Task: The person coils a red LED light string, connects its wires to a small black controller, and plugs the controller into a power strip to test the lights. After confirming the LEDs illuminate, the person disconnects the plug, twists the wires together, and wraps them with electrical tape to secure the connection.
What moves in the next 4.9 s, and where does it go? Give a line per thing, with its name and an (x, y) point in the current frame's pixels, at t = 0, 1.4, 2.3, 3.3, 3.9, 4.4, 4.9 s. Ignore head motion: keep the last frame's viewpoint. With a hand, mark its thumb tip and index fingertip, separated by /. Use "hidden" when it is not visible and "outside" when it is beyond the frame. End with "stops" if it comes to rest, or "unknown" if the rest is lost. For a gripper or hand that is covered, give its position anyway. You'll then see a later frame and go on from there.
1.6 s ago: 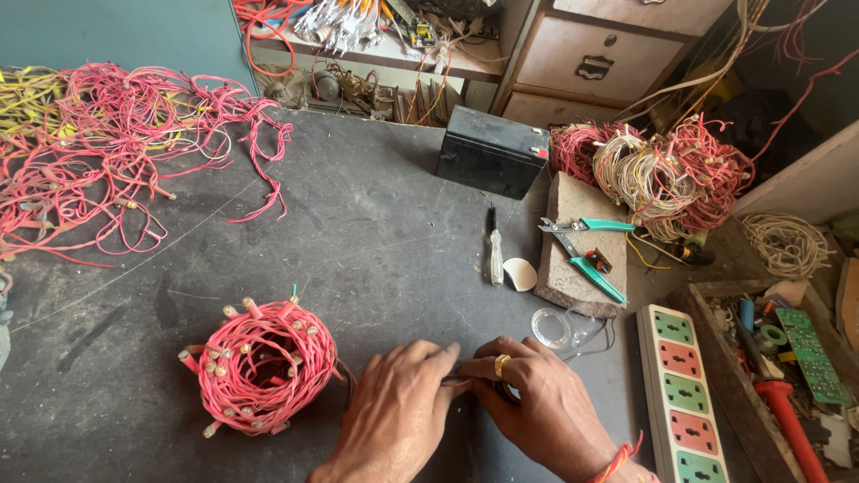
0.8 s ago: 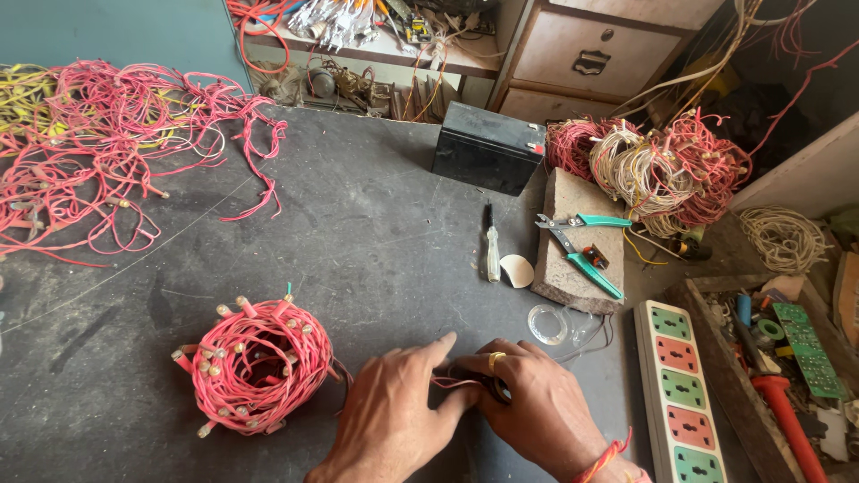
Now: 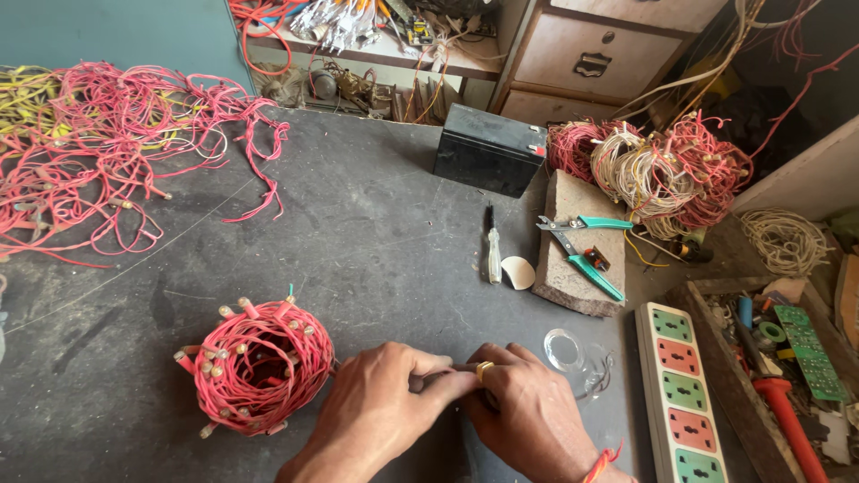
small black controller: hidden (519, 382) (527, 377) (523, 364) (540, 348) (562, 366) (502, 395)
left hand: (462, 388)/(439, 381) (449, 363)/(442, 382) (452, 387)/(438, 350) (430, 372)/(429, 369) (431, 376)/(432, 376) (423, 370)/(421, 369) (421, 370)/(412, 380)
right hand: (471, 397)/(453, 376) (480, 376)/(468, 361) (481, 373)/(476, 356) (471, 366)/(474, 352) (502, 342)/(505, 308) (515, 362)/(516, 357) (454, 405)/(455, 393)

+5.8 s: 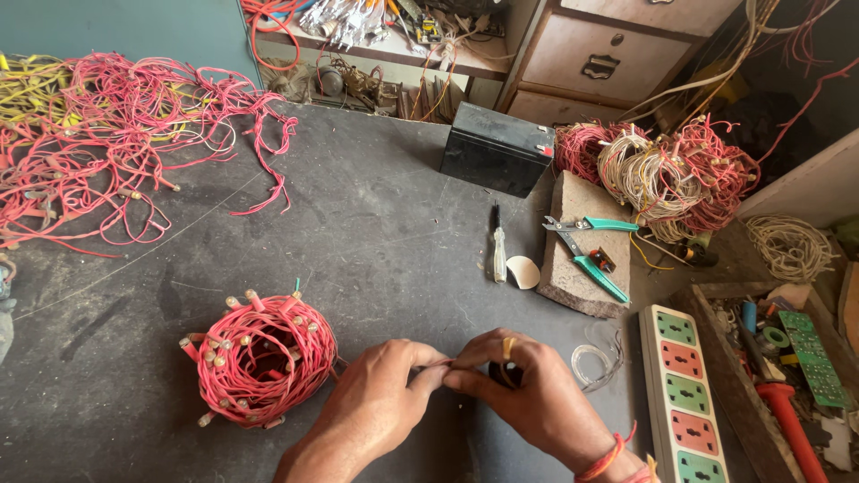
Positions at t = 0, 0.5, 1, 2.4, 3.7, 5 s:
small black controller: (505, 374) (499, 385) (506, 386) hidden (493, 335) (484, 333)
left hand: (441, 369)/(442, 362) (433, 349)/(428, 350) (459, 354)/(454, 335) (453, 358)/(450, 350) (440, 335)/(434, 328) (427, 329)/(427, 321)
right hand: (454, 382)/(456, 365) (455, 380)/(450, 324) (471, 377)/(463, 359) (470, 369)/(464, 354) (455, 363)/(448, 350) (457, 380)/(446, 349)

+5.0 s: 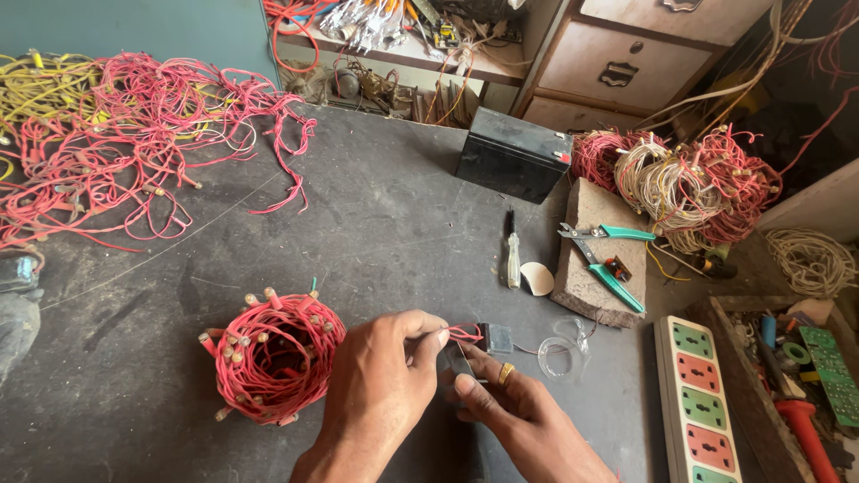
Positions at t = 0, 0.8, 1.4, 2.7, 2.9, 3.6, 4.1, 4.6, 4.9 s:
small black controller: (497, 338) (494, 336) (500, 350) (498, 380) (496, 396) hidden hidden (505, 386) (505, 391)
roll of black electrical tape: (463, 382) (457, 370) (457, 372) (480, 322) (472, 320) (471, 324) (469, 368) (464, 362) (460, 365)
left hand: (440, 332)/(440, 324) (445, 337)/(435, 334) (424, 352)/(445, 348) (464, 362)/(461, 350) (460, 354)/(456, 340) (455, 349)/(450, 339) (464, 354)/(458, 349) (453, 347)/(445, 342) (444, 347)/(440, 344)
right hand: (467, 385)/(457, 353) (456, 383)/(448, 346) (481, 362)/(461, 386) (495, 336)/(497, 340) (479, 352)/(491, 347) (483, 362)/(480, 327) (490, 357)/(481, 340) (465, 374)/(479, 356) (455, 375)/(471, 385)

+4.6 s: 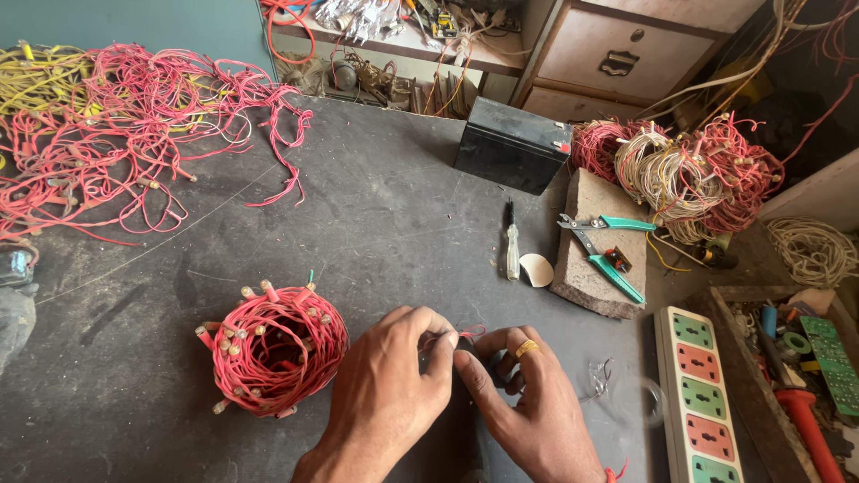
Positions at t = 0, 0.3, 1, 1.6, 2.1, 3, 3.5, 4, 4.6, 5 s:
small black controller: (505, 378) (504, 383) (509, 342) (512, 306) (505, 313) (487, 315) (489, 318) (500, 324) (510, 331) (521, 344)
roll of black electrical tape: (463, 354) (459, 357) (488, 321) (456, 307) (461, 334) (475, 368) (474, 375) (506, 383) (540, 392) (533, 397)
left hand: (452, 339)/(443, 334) (442, 340)/(438, 336) (476, 358)/(463, 349) (461, 342)/(455, 360) (458, 345)/(436, 342) (445, 334)/(443, 330) (456, 352)/(464, 361) (463, 349)/(455, 355) (470, 342)/(467, 337) (464, 347)/(459, 343)
right hand: (464, 366)/(478, 348) (454, 367)/(470, 378) (526, 313)/(514, 328) (470, 356)/(471, 322) (464, 365)/(469, 332) (460, 358)/(468, 347) (472, 357)/(462, 358) (466, 365)/(474, 386) (507, 392)/(533, 372) (486, 359)/(480, 337)

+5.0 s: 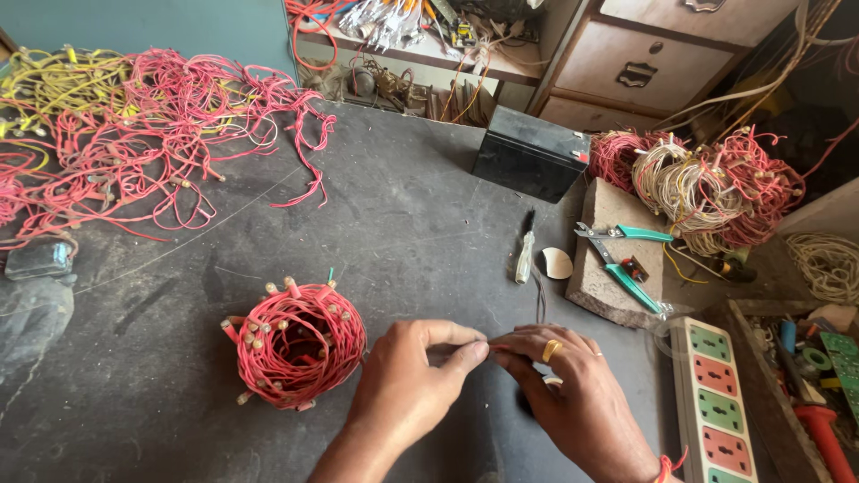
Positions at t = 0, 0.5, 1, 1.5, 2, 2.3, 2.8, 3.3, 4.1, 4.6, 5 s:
coiled red LED light string: (301, 345) (301, 345) (301, 345) (301, 345) (321, 347) (300, 306) (336, 370) (292, 371) (317, 349) (333, 317) (357, 275)
small black controller: (536, 350) (550, 367) (546, 369) (542, 372) (547, 372) (563, 364) (591, 351) (583, 352) (568, 353) stops
left hand: (479, 351)/(474, 347) (492, 344)/(485, 337) (471, 333)/(465, 330) (356, 277)/(339, 277) (300, 332)/(280, 315) (296, 298)/(284, 281) (340, 358)/(345, 316) (312, 384)/(282, 313) (338, 335)/(306, 299) (339, 291)/(313, 244) (402, 277)/(343, 191)
right hand: (502, 363)/(496, 341) (505, 355)/(497, 356) (507, 363)/(484, 334) (501, 349)/(495, 322) (501, 366)/(498, 362) (556, 328)/(543, 323) (590, 295)/(577, 298) (564, 326)/(591, 268) (426, 333)/(413, 336) (408, 347)/(392, 334) (387, 435)/(359, 390)

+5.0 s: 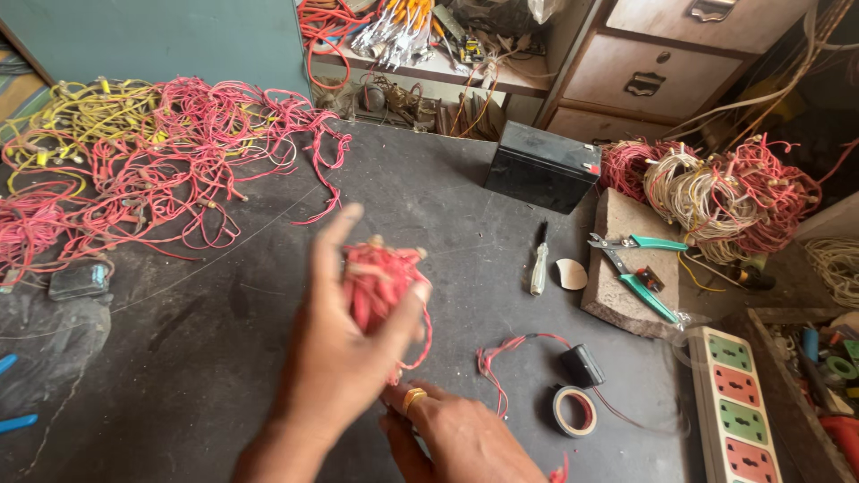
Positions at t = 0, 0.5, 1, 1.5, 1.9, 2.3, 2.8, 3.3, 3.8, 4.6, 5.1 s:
coiled red LED light string: (381, 293) (442, 406) (407, 367) (376, 285) (340, 267) (418, 299) (464, 386) (457, 393) (467, 382) (462, 354) (454, 345)
small black controller: (581, 365) (581, 365) (554, 361) (528, 358) (509, 356) (451, 409) (471, 384) (432, 348) (441, 361) (449, 372) (463, 378)
left hand: (421, 292)/(362, 210) (464, 320)/(430, 285) (416, 296)/(430, 287) (341, 243)/(322, 214) (320, 227)/(264, 195) (459, 286)/(412, 222) (523, 411)/(489, 383) (484, 338)/(487, 356) (485, 351)/(473, 365) (479, 368)/(464, 358) (501, 375)/(475, 353)
right hand: (408, 447)/(379, 402) (466, 402)/(470, 401) (496, 341)/(487, 324) (484, 341)/(483, 312) (465, 379)/(472, 348) (433, 475)/(427, 362) (520, 339)/(518, 336) (516, 342)/(507, 328) (504, 344)/(525, 331) (500, 328)/(497, 339) (523, 335)/(491, 324)

